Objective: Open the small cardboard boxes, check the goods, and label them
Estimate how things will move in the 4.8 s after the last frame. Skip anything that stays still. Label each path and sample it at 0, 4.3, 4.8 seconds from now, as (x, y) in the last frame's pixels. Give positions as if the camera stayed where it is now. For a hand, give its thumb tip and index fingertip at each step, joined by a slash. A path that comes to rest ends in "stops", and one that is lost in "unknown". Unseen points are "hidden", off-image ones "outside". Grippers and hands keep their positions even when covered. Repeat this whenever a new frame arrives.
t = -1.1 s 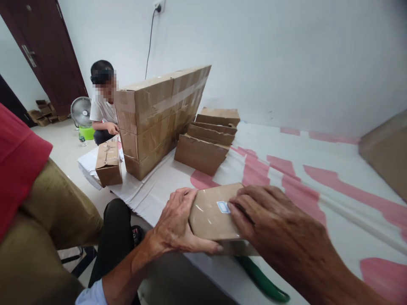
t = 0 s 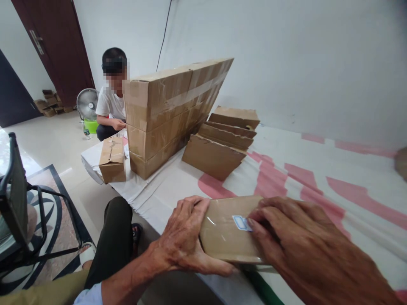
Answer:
white paper sheet with stickers: hidden (107, 126) (151, 185)
left hand: (238, 276)/(219, 202) (99, 137)/(96, 138) (125, 172)/(120, 175)
right hand: (251, 220)/(251, 225) (244, 214)/(250, 222) (259, 213)/(259, 223)

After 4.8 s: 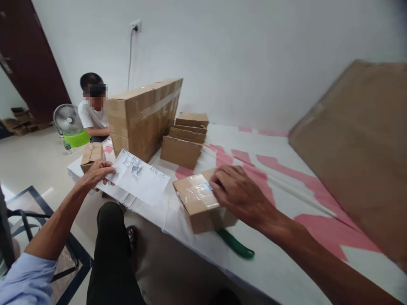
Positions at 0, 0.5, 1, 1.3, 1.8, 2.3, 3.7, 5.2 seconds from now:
small taped cardboard box: (203, 202) (207, 197) (207, 192) (207, 192) (207, 192) (209, 186) (200, 190) (199, 183)
white paper sheet with stickers: (140, 177) (174, 155) (206, 117) (245, 118) (300, 125) (311, 229) (299, 256) (299, 256)
left hand: (117, 173)/(113, 175) (161, 149)/(155, 152) (199, 122)/(196, 121) (241, 124)/(238, 122) (300, 147)/(282, 148) (218, 205)/(213, 164) (203, 206)/(203, 169) (205, 199)/(209, 164)
right hand: (212, 182)/(214, 188) (229, 175)/(229, 182) (235, 159)/(231, 164) (261, 140)/(239, 153) (329, 142)/(347, 142) (342, 234)/(348, 230) (267, 191)/(257, 191) (328, 225)/(336, 236)

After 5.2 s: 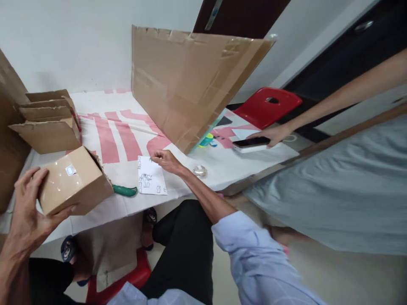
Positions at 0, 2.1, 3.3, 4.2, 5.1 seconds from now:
small taped cardboard box: (75, 182) hidden (82, 190) (74, 183) (73, 183)
small blue-and-white label: (71, 170) (71, 170) (68, 178) (148, 156) (145, 155)
right hand: (149, 158)/(154, 161) (147, 155)/(144, 157) (72, 173)/(75, 179) (148, 154)/(151, 157) (147, 155)/(146, 157)

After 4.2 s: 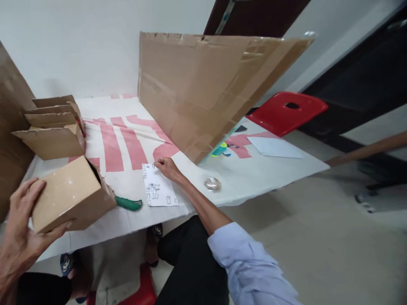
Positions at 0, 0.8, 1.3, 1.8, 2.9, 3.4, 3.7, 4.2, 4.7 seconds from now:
small taped cardboard box: (72, 197) (75, 195) (76, 194) (87, 188) stops
small clump of white stickers: hidden hidden hidden (156, 183) (156, 183) (165, 178) (164, 182) stops
right hand: (154, 163)/(157, 167) (153, 163)/(152, 165) (154, 162)/(150, 164) (163, 169)/(160, 172) (159, 185)/(158, 187) (167, 179)/(168, 182) (167, 184)/(167, 187) (168, 184)/(166, 187) (166, 183)/(163, 186)

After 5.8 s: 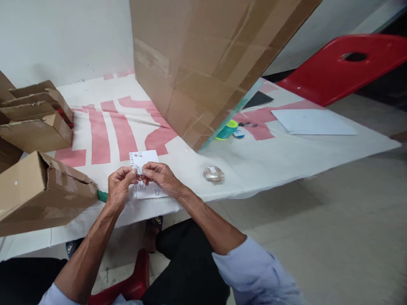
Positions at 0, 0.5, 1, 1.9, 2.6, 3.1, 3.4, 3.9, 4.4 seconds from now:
small clump of white stickers: (139, 171) (138, 171) (134, 170) (125, 173) (121, 174) (120, 171) (129, 167) stops
left hand: (139, 169)/(137, 174) (140, 168)/(138, 174) (133, 167)/(132, 173) (129, 173)/(128, 178) (122, 175)/(123, 179) (121, 171)/(122, 176) (129, 168)/(130, 172) stops
right hand: (140, 171)/(143, 175) (140, 169)/(143, 174) (138, 167)/(142, 172) (148, 152)/(152, 159) (149, 155)/(150, 159) (152, 152)/(149, 155) (136, 165)/(136, 167) (131, 170)/(134, 173) (131, 168)/(135, 171)

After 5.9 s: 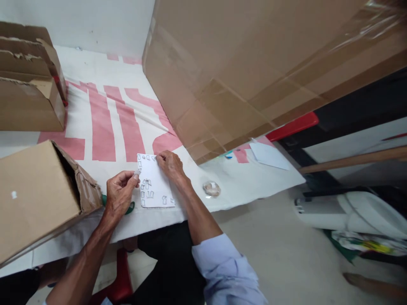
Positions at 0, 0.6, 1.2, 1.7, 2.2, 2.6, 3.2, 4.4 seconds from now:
small clump of white stickers: (137, 173) (158, 177) (164, 166) (160, 156) (160, 156) (160, 156) (160, 153) (164, 155)
left hand: (140, 175)/(139, 178) (153, 180)/(149, 178) (152, 181)/(150, 178) (136, 177)/(138, 178) (133, 177)/(135, 178) (151, 165)/(159, 162) (151, 161)/(160, 157) (128, 183)/(134, 181)
right hand: (159, 157)/(157, 163) (161, 174)/(155, 185) (165, 166)/(165, 172) (163, 156)/(167, 162) (164, 157)/(166, 159) (163, 155)/(163, 157) (163, 153)/(161, 156) (168, 168)/(163, 169)

